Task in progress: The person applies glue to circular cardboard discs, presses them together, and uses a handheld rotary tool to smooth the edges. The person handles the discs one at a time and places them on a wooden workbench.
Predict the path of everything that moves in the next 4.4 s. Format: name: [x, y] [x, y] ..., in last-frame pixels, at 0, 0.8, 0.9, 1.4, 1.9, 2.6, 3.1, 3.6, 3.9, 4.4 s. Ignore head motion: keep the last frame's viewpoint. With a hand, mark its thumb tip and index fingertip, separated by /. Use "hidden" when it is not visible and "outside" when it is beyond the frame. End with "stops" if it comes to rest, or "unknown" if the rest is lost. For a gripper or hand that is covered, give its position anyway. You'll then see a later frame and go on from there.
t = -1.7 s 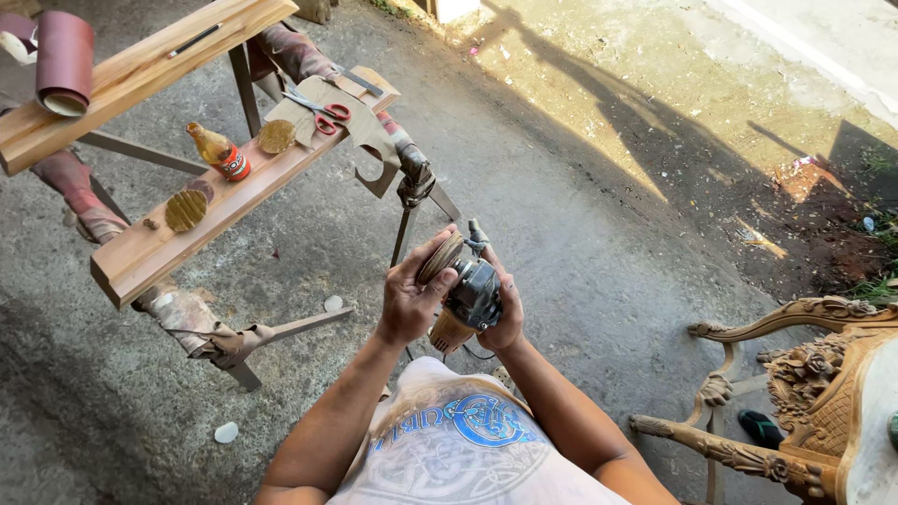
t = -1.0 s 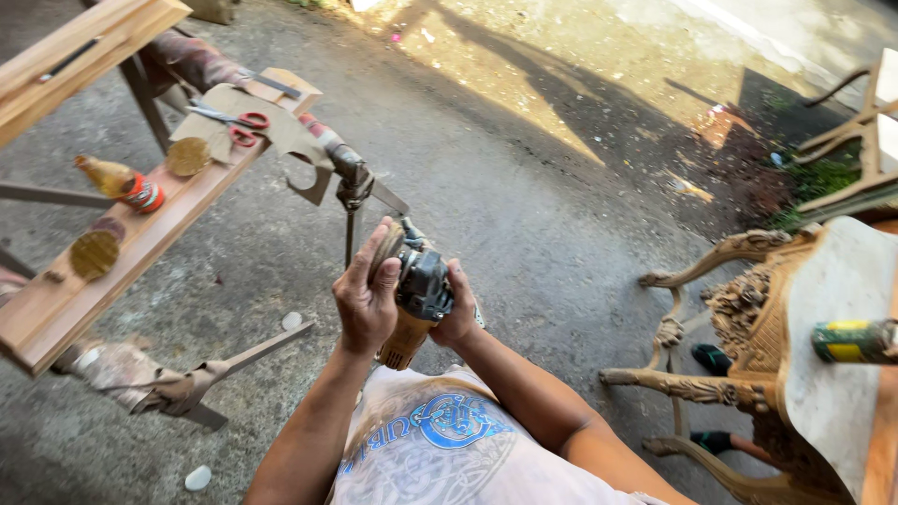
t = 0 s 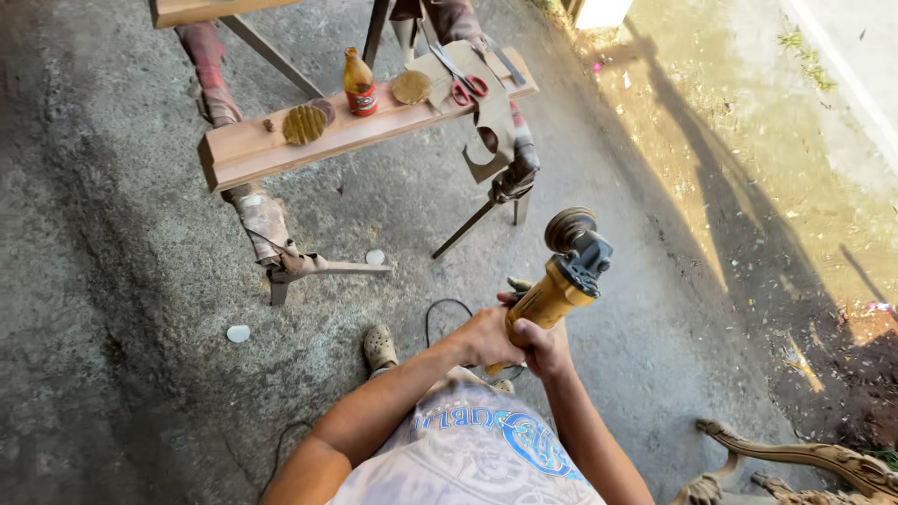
yellow angle grinder: [557, 288] [531, 268] [536, 264] [552, 229] [546, 229] [542, 307] [530, 298] [521, 292] [505, 287] [505, 287]
left hand: [524, 357]/[525, 323] [484, 346]/[512, 322] [495, 334]/[523, 311] [523, 306]/[548, 277] [493, 293]/[493, 254] [434, 299]/[431, 289] [388, 330]/[383, 307] [387, 331]/[381, 310] [397, 332]/[390, 315] [315, 207]/[308, 190]
right hand: [520, 323]/[515, 281] [499, 268]/[494, 265] [507, 258]/[498, 258] [529, 225]/[519, 223] [514, 221]/[516, 216] [535, 280]/[537, 283] unknown

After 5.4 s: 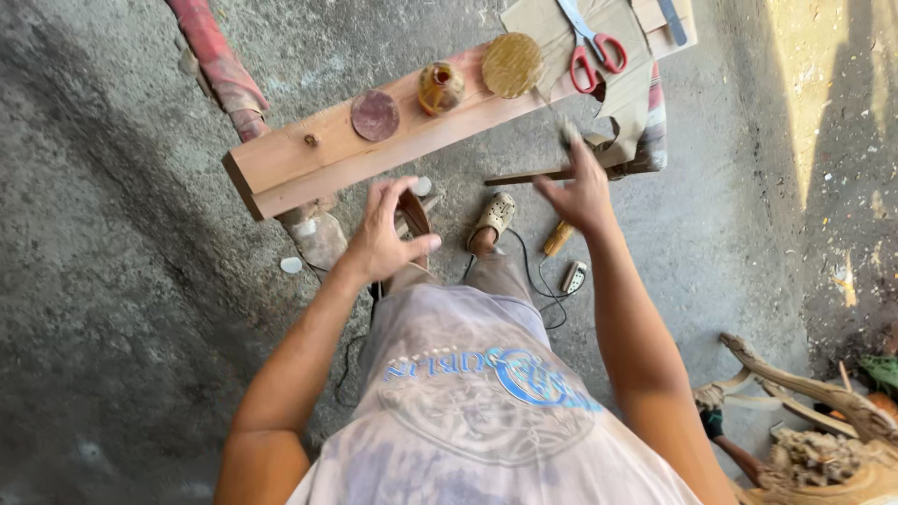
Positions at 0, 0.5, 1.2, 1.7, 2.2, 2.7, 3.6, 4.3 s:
ridged cardboard disc: [414, 217] [492, 248] [468, 259] [443, 276] [407, 330] [407, 495] [394, 305] [395, 321]
darker cardboard disc: [512, 65] [506, 60] [513, 401] [489, 411] [564, 414] [600, 336] [538, 298] [541, 311]
left hand: [449, 241]/[421, 165] [509, 262]/[469, 229] [417, 274]/[452, 263] [377, 306]/[432, 218] [322, 338]/[364, 297] [298, 504]/[401, 456] [304, 284]/[387, 252] [311, 310]/[403, 278]
right hand: [520, 172]/[556, 109] [488, 90]/outside outside/[574, 408] outside/[514, 437] outside/[699, 459] [552, 423]/[671, 327] [495, 370]/[566, 267] [502, 386]/[587, 276]

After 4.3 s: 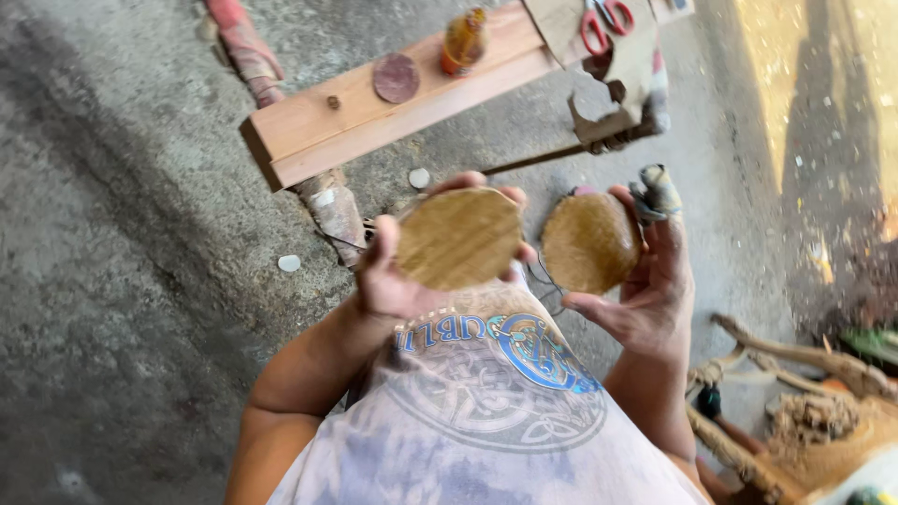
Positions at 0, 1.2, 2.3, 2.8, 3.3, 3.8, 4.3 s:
ridged cardboard disc: [457, 238] [498, 298] [457, 223] [462, 235] [488, 274] [503, 224] [504, 215]
darker cardboard disc: [588, 243] [597, 278] [544, 305] [569, 356] [620, 271] [562, 212] [568, 211]
left hand: [380, 217]/[471, 185] [437, 289]/[520, 257] [403, 189]/[465, 166] [394, 204]/[479, 183] [432, 281]/[512, 229] [512, 282]/[535, 219] [511, 264]/[514, 205]
right hand: [565, 305]/[648, 186] [690, 315]/[605, 213] [603, 284]/[522, 265] [644, 324]/[540, 279] [686, 271]/[626, 224] [599, 196]/[554, 180] [611, 192]/[570, 179]

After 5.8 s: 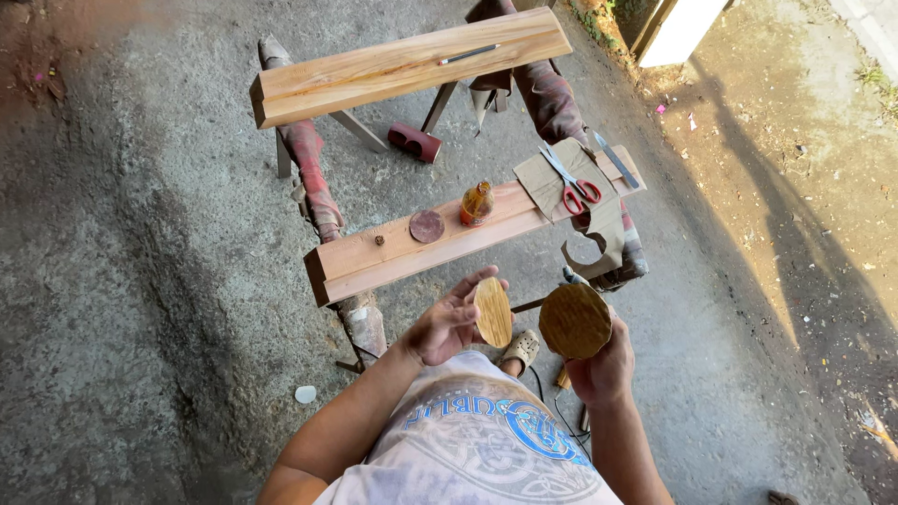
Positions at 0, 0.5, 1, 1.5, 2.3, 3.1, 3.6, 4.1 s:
ridged cardboard disc: [492, 311] [491, 317] [489, 342] [495, 357] [496, 358] [503, 386] [501, 391] [497, 397]
darker cardboard disc: [575, 321] [574, 331] [581, 339] [580, 341] [580, 343] [548, 319] stops
left hand: [474, 307]/[494, 269] [437, 309]/[497, 257] [417, 343]/[492, 287] [422, 357]/[486, 304] [425, 331]/[488, 317] [422, 363]/[489, 340] [414, 375]/[487, 345] [400, 376]/[474, 364]
right hand: [610, 314]/[581, 300] [612, 319]/[572, 300] [600, 325]/[560, 309] [595, 331]/[553, 319] [594, 331]/[553, 321] [594, 337]/[549, 341] [591, 351]/[566, 360] [582, 366]/[566, 375]

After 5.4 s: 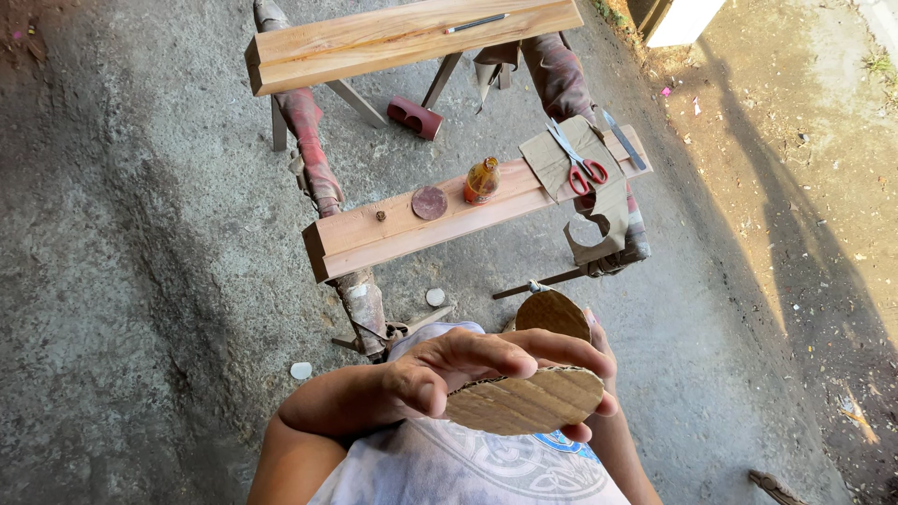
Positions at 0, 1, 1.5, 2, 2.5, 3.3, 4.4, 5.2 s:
ridged cardboard disc: [522, 401] [527, 357] [518, 380] [504, 371] [509, 352] [514, 362] [507, 389] [509, 388]
darker cardboard disc: [551, 316] [553, 298] [548, 296] hidden hidden [555, 300] [551, 312] [552, 310]
left hand: [426, 394]/[511, 364] [446, 337]/[536, 293] [413, 361]/[501, 316] [402, 360]/[495, 299] [410, 367]/[532, 286] [415, 385]/[530, 295] [394, 396]/[498, 332] [401, 395]/[498, 327]
right hand: [594, 318]/[555, 315] [595, 329]/[559, 312] [601, 357]/[549, 316] [596, 333]/[550, 313] [587, 319]/[555, 307] [601, 320]/[555, 313] [594, 316]/[545, 324] [572, 322]/[540, 320]

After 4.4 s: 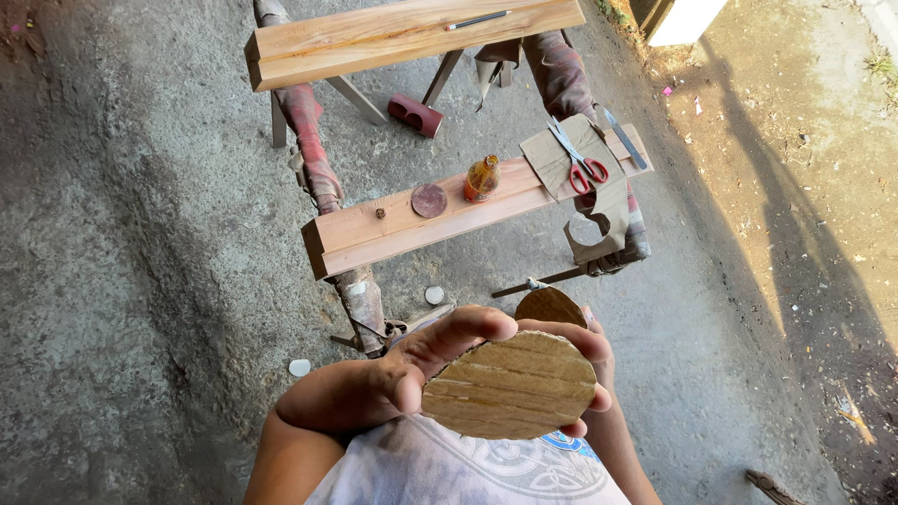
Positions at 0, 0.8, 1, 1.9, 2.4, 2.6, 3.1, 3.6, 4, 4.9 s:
ridged cardboard disc: [508, 384] [510, 383] [511, 392] [548, 357] [555, 365] [562, 372] [566, 384] [560, 392] [556, 392] [528, 382]
left hand: [395, 391]/[499, 328] [401, 390]/[499, 323] [404, 404]/[504, 334] [467, 382]/[574, 309] [475, 397]/[564, 308] [483, 404]/[559, 319] [488, 407]/[560, 347] [473, 395]/[551, 371] [477, 397]/[552, 358] [450, 385]/[574, 340]
right hand: [593, 312]/[544, 321] [572, 318]/[539, 317] [568, 325]/[542, 318] [599, 331]/[561, 312] [605, 349]/[571, 315] [607, 344]/[578, 312] [602, 327]/[577, 309] [598, 323]/[573, 313] [595, 321]/[570, 315] [592, 315]/[564, 319]

